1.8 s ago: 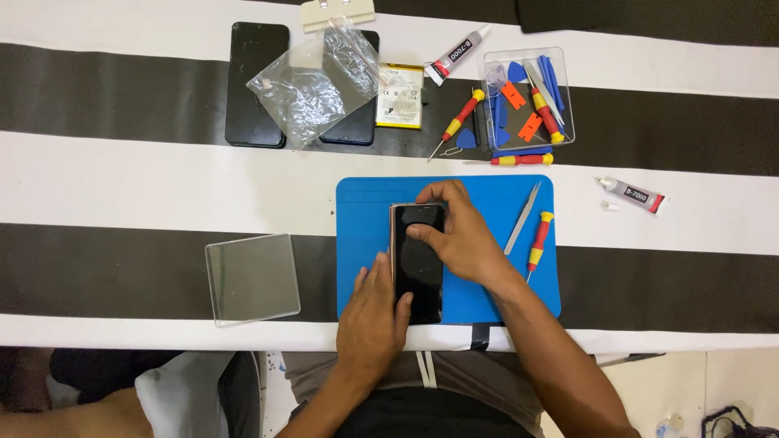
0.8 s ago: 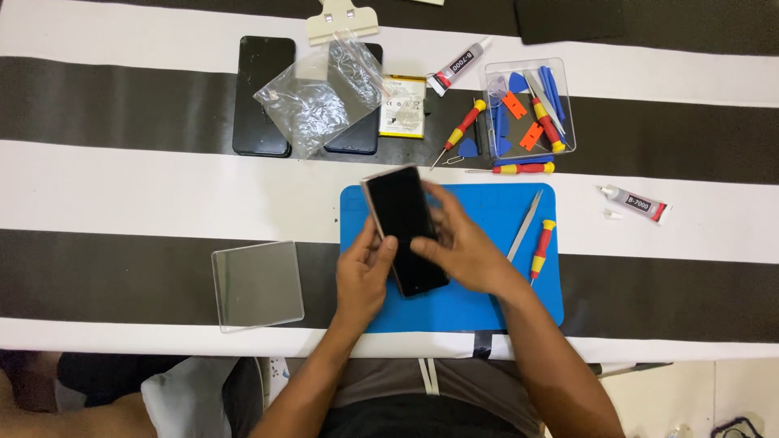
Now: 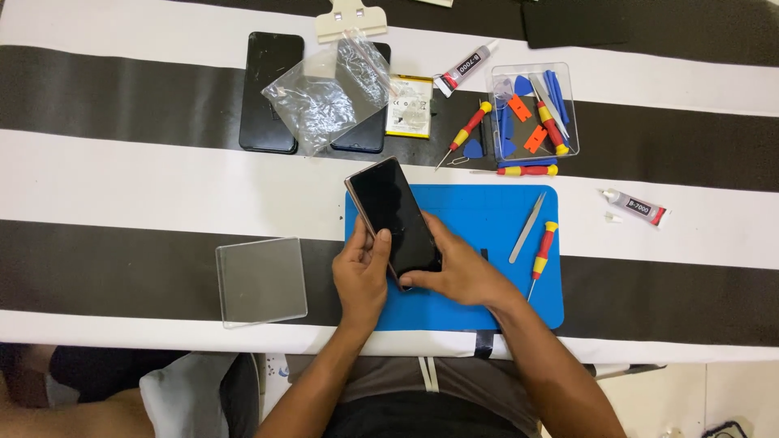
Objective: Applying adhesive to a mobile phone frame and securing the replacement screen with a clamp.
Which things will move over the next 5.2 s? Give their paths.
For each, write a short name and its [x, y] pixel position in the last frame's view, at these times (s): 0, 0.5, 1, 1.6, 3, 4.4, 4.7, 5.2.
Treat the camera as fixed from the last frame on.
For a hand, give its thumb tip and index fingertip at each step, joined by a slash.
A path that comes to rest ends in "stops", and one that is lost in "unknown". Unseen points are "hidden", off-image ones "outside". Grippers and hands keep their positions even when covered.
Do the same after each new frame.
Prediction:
bronze foldable phone with black screen: [394, 224] [399, 225] [425, 245] [417, 260] [418, 241] [397, 235] stops
left hand: [381, 238]/[362, 215] [386, 236]/[361, 206] [411, 258]/[394, 222] [407, 242]/[405, 227] [418, 224]/[405, 217] [399, 228]/[378, 213] [401, 230]/[382, 215] [401, 233]/[388, 219]
right hand: [402, 280]/[406, 206] [401, 282]/[407, 212] [433, 208]/[422, 187] [428, 221]/[418, 218] [435, 189]/[437, 165] [411, 266]/[432, 237] [411, 268]/[432, 239] [411, 268]/[430, 247]

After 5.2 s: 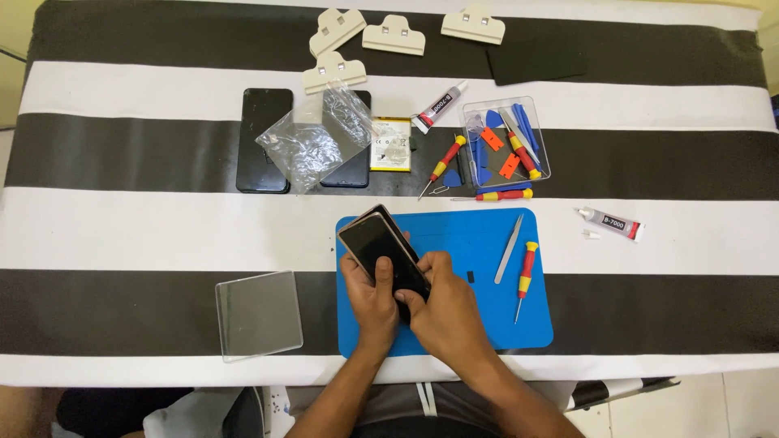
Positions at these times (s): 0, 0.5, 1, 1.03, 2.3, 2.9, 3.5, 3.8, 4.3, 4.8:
bronze foldable phone with black screen: [388, 263] [409, 276] [405, 250] [404, 249] [401, 260] [392, 233] [393, 244] [395, 254] [404, 262] [394, 263]
left hand: [384, 260]/[373, 248] [396, 307]/[399, 238] [417, 268]/[372, 242] [417, 263]/[371, 242] [383, 262]/[347, 217] [349, 227]/[354, 231] [366, 245]/[360, 264] [370, 263]/[354, 281] [377, 274]/[365, 292] [366, 275]/[354, 286]
right hand: [398, 293]/[416, 272] [426, 297]/[434, 275] [435, 274]/[446, 254] [435, 273]/[446, 252] [430, 273]/[434, 246] [433, 221]/[426, 196] [435, 223]/[423, 210] [432, 237]/[438, 223] [449, 242]/[452, 230] [466, 232]/[440, 202]

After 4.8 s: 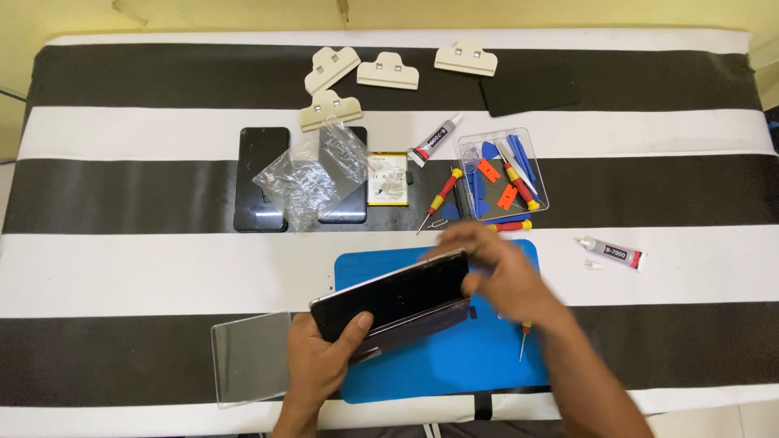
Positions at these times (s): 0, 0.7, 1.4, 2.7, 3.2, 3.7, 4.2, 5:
bronze foldable phone with black screen: [394, 302] [377, 292] [381, 288] [379, 290] [384, 299] [395, 304] [390, 295] [428, 298]
cream plastic clamp: [466, 58] [458, 62] [471, 221] [455, 239] [467, 253] [468, 265] [447, 288] [467, 318]
cream plastic clamp: [387, 72] [387, 72] [387, 72] [387, 72] [387, 72] [387, 72] [415, 89] [501, 282]
left hand: [366, 316]/[354, 326] [348, 306]/[339, 302] [355, 303]/[342, 295] [358, 302]/[341, 321] [365, 313]/[347, 330] [375, 310]/[367, 294] [380, 301]/[368, 302] [422, 300]/[409, 275]
right hand: [466, 280]/[439, 243] [469, 73]/[483, 66] [473, 241]/[484, 228] [459, 258]/[452, 225] [479, 287]/[457, 233] [414, 101]/[429, 80] [429, 96]/[438, 72] [476, 265]/[454, 262]

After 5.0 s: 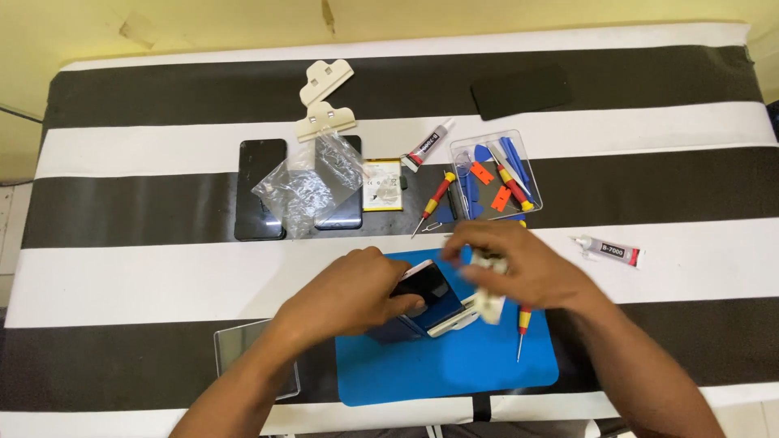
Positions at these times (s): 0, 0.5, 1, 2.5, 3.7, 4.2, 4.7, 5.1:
bronze foldable phone with black screen: [420, 301] [413, 289] [421, 288] [419, 295] [413, 294] [410, 296] [408, 304] [405, 308]
cream plastic clamp: [456, 319] [467, 327] [464, 337] [461, 343] [456, 342] [452, 347] [447, 362] [444, 366]
cream plastic clamp: [489, 282] [457, 278] [461, 274] [463, 279] [452, 267] [448, 271] [457, 276] [455, 277]
left hand: [413, 302]/[402, 278] [394, 261]/[395, 244] [409, 247]/[419, 227] [417, 262]/[420, 237] [405, 251]/[414, 239] [411, 255]/[412, 238] [415, 265]/[413, 241] [417, 278]/[416, 250]
right hand: [464, 266]/[444, 264] [431, 255]/[440, 267] [442, 245]/[446, 268] [443, 256]/[434, 266] [429, 243]/[416, 239] [431, 253]/[430, 240] [436, 265]/[435, 256] [436, 266]/[435, 258]

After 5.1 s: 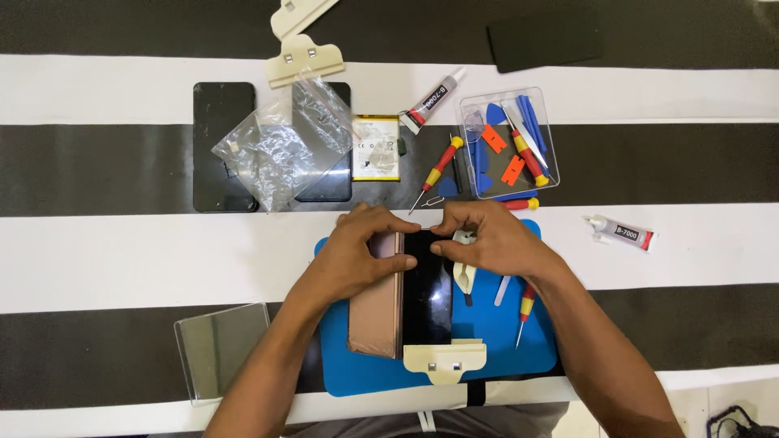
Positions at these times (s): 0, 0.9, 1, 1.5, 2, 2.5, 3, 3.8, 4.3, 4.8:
bronze foldable phone with black screen: [402, 294] [399, 294] [401, 294] [403, 296] [403, 294] [403, 294] [401, 292] [404, 281] [403, 277] [414, 275]
cream plastic clamp: [444, 360] [441, 361] [441, 362] [442, 364] [442, 361] [441, 361] [442, 360] [448, 344] [442, 338] [464, 335]
cream plastic clamp: [465, 268] [489, 215] [485, 214] [470, 228] [455, 234] [454, 234] [449, 230] [444, 216] [429, 207] [441, 198]
left hand: [417, 263]/[416, 230] [415, 264]/[416, 230] [415, 265]/[418, 232] [418, 269]/[422, 235] [415, 271]/[400, 200] [416, 271]/[407, 202] [408, 259]/[409, 204] [403, 247]/[411, 205] [399, 261]/[388, 188] [409, 245]/[371, 168]
right hand: [437, 247]/[436, 238] [485, 233]/[475, 202] [484, 237]/[472, 201] [462, 225]/[445, 209] [436, 232]/[427, 221] [429, 227]/[420, 213] [457, 217]/[462, 179] [408, 289]/[418, 237] [406, 279]/[427, 234] [413, 276]/[411, 245]

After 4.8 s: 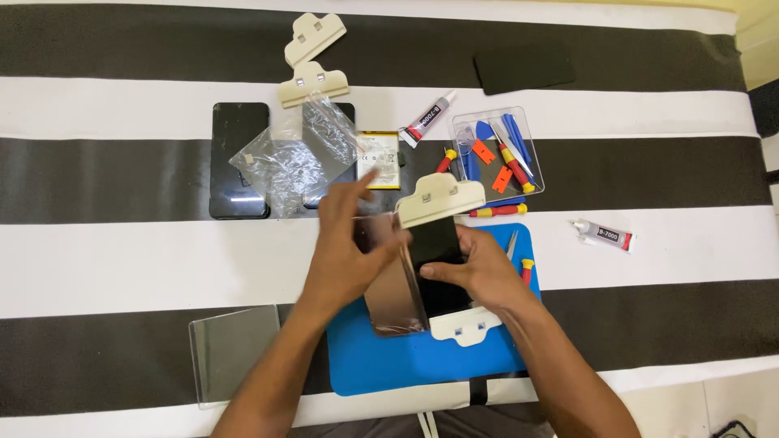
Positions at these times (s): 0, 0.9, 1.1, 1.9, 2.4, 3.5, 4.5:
bronze foldable phone with black screen: [416, 271] [387, 263] [381, 263] [361, 265] [367, 270] [402, 254] [378, 256]
cream plastic clamp: [465, 325] [428, 316] [422, 316] [418, 316] [428, 318] [395, 323] [360, 323]
cream plastic clamp: [439, 200] [401, 208] [384, 205] [354, 196] [359, 194] [449, 223] [444, 235]
left hand: [413, 238]/[377, 172] [311, 204]/[352, 204] [302, 199]/[342, 187] [302, 191]/[353, 161] [327, 193]/[373, 174] [425, 264]/[404, 194] [406, 268]/[400, 205]
right hand: [416, 271]/[413, 244] [386, 272]/[377, 256] [370, 271]/[365, 250] [356, 286]/[384, 228] [359, 279]/[374, 242] [454, 212]/[449, 199] [445, 214]/[443, 221]

